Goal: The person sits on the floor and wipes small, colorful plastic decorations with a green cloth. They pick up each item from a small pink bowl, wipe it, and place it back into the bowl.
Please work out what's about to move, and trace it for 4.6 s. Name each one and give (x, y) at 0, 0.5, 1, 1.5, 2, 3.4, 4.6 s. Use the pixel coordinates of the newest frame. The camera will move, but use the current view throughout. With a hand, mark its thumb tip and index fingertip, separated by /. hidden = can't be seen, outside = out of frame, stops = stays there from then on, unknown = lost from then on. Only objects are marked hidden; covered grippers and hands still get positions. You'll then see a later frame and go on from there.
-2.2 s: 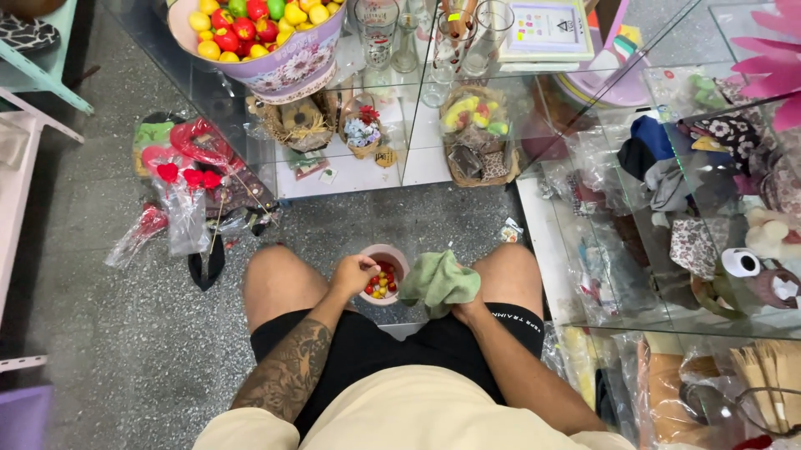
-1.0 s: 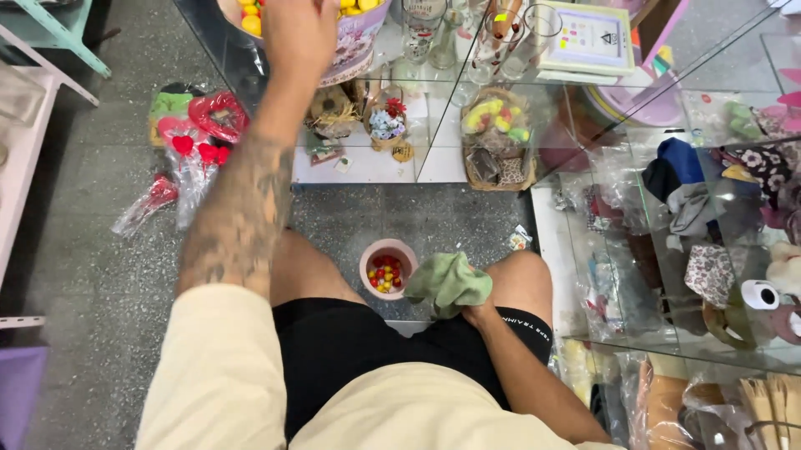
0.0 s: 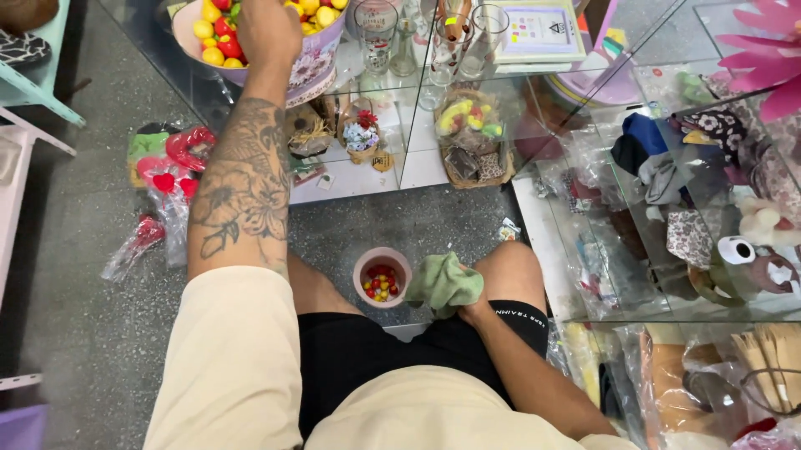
green cloth: (444, 283) (446, 290) (454, 320) (462, 318) (467, 331) (470, 322) (472, 321)
small yellow plastic fruit: hidden (382, 217) (433, 289) (439, 300) (444, 303) stops
right hand: (436, 264)/(446, 232) (435, 272)/(443, 238) (435, 300)/(442, 262) (439, 303)/(443, 266) (431, 307)/(438, 273) (432, 308)/(437, 282) (442, 308)/(444, 290)

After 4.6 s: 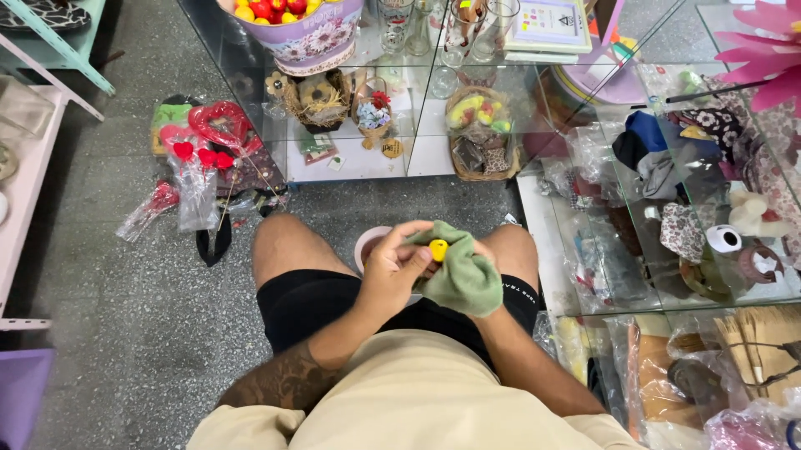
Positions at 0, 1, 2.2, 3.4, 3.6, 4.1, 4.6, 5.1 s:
green cloth: (464, 274) (460, 282) (458, 272) (467, 276) (456, 279) (454, 278) (454, 277) (460, 258)
small yellow plastic fruit: (438, 249) (433, 260) (438, 250) (438, 255) (438, 244) (447, 260) (438, 245) (394, 220)
left hand: (433, 249)/(437, 227) (419, 242)/(426, 238) (434, 256)/(436, 231) (443, 262)/(440, 242) (442, 247)/(438, 230) (443, 258)/(450, 253) (434, 243)/(437, 237) (397, 228)/(389, 205)
right hand: (437, 260)/(440, 244) (434, 264)/(435, 252) (425, 270)/(437, 242) (439, 257)/(451, 242) (437, 258)/(446, 240) (448, 267)/(459, 259) (446, 258)/(453, 256) (454, 238)/(466, 229)

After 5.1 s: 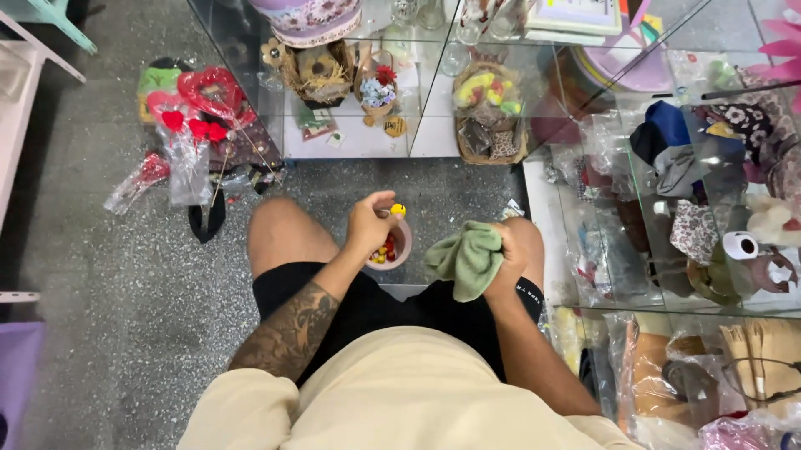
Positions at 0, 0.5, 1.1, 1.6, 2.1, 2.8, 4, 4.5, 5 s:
green cloth: (467, 257) (466, 242) (432, 240) (406, 224) (449, 227) (440, 250) (438, 291) (417, 275) (439, 242)
left hand: (400, 219)/(392, 194) (390, 203)/(383, 174) (429, 197)/(433, 197) (512, 305)/(515, 285) (447, 275)/(463, 238) (431, 223)/(415, 233) (384, 285)/(392, 271) (386, 222)/(357, 180) (369, 197)/(351, 144)
right hand: (462, 236)/(474, 227) (468, 228)/(480, 208) (452, 268)/(445, 237) (438, 220)/(429, 230) (445, 214)/(441, 216) (445, 266)/(454, 239) (504, 323)/(502, 298) (508, 230)/(449, 238) (512, 233)/(535, 181)

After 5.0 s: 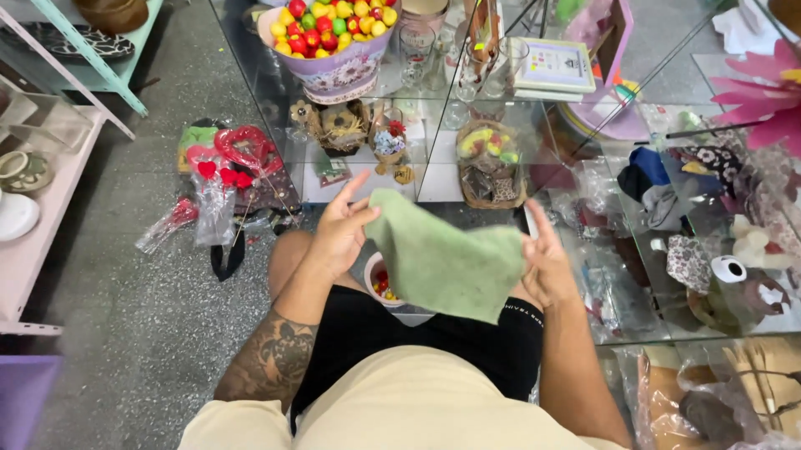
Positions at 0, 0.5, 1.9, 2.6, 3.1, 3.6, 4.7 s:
green cloth: (444, 262) (443, 249) (449, 229) (443, 243) (441, 265) (447, 250) (445, 287)
small red plastic apple: hidden hidden hidden hidden hidden (331, 67) (452, 257)
left hand: (382, 218)/(368, 176) (394, 258)/(400, 227) (448, 248)/(448, 234) (450, 300)/(466, 268) unknown
right hand: (511, 257)/(529, 212) (495, 262)/(498, 240) (463, 251)/(448, 244) (436, 227)/(429, 212) (467, 261)/(461, 245) (444, 247)/(439, 227) (467, 272)/(458, 235)

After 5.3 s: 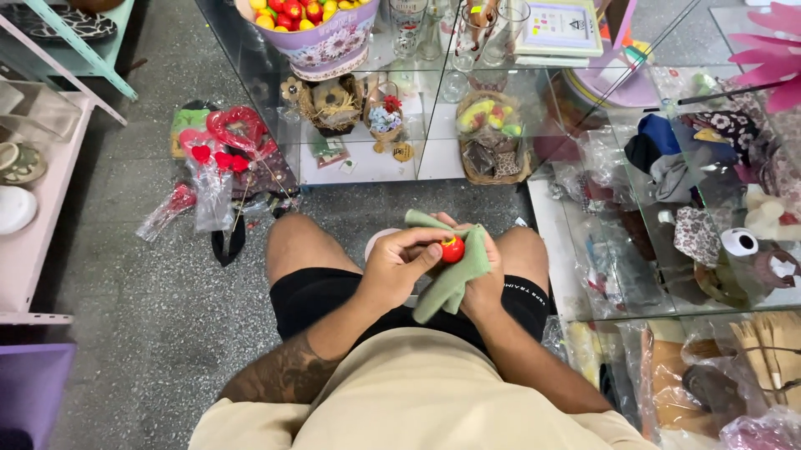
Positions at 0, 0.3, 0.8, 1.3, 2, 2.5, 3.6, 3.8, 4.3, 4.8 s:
left hand: (445, 242)/(450, 229) (443, 246)/(442, 224) (452, 257)/(451, 236) (449, 258)/(444, 235) (453, 269)/(444, 239) (456, 274)/(454, 249) (454, 266)/(456, 248) (453, 260)/(453, 242) (461, 275)/(453, 250) (453, 270)/(451, 253)
right hand: (464, 238)/(450, 229) (452, 248)/(447, 222) (468, 247)/(462, 229) (458, 268)/(463, 243) (457, 273)/(455, 235) (477, 262)/(464, 251) (482, 249)/(467, 243) (475, 263)/(464, 246) (475, 257)/(461, 248) (470, 276)/(457, 253)

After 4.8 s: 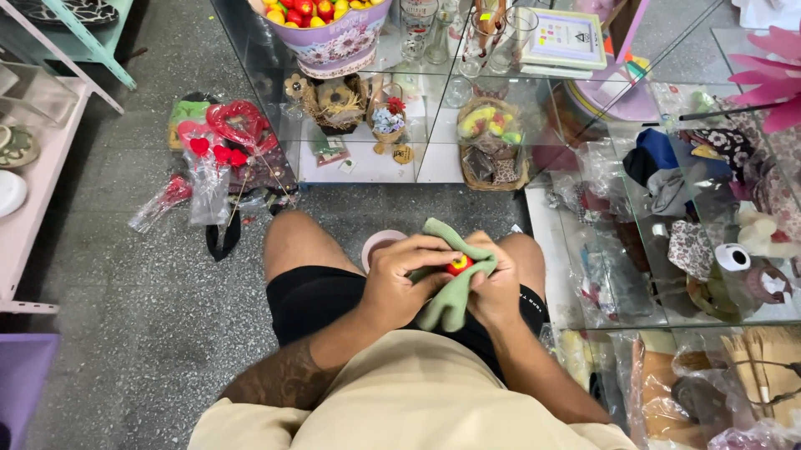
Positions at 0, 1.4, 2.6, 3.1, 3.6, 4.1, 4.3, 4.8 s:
green cloth: (453, 280) (481, 259) (458, 243) (459, 256) (456, 257) (461, 247) (451, 259) (452, 247)
small red plastic apple: (459, 264) (431, 222) (444, 235) (448, 235) (446, 235) (450, 235) (451, 239) (444, 229)
left hand: (460, 273)/(459, 255) (425, 233)/(425, 204) (447, 244)/(439, 225) (447, 247)/(442, 228) (455, 249)/(445, 215) (448, 240)/(446, 217) (451, 247)/(444, 220) (439, 234)/(442, 211)
right hand: (475, 279)/(462, 256) (494, 231)/(487, 223) (448, 268)/(471, 234) (438, 276)/(453, 260) (466, 256)/(472, 224) (461, 259)/(477, 229) (464, 255)/(475, 224) (456, 247)/(471, 219)

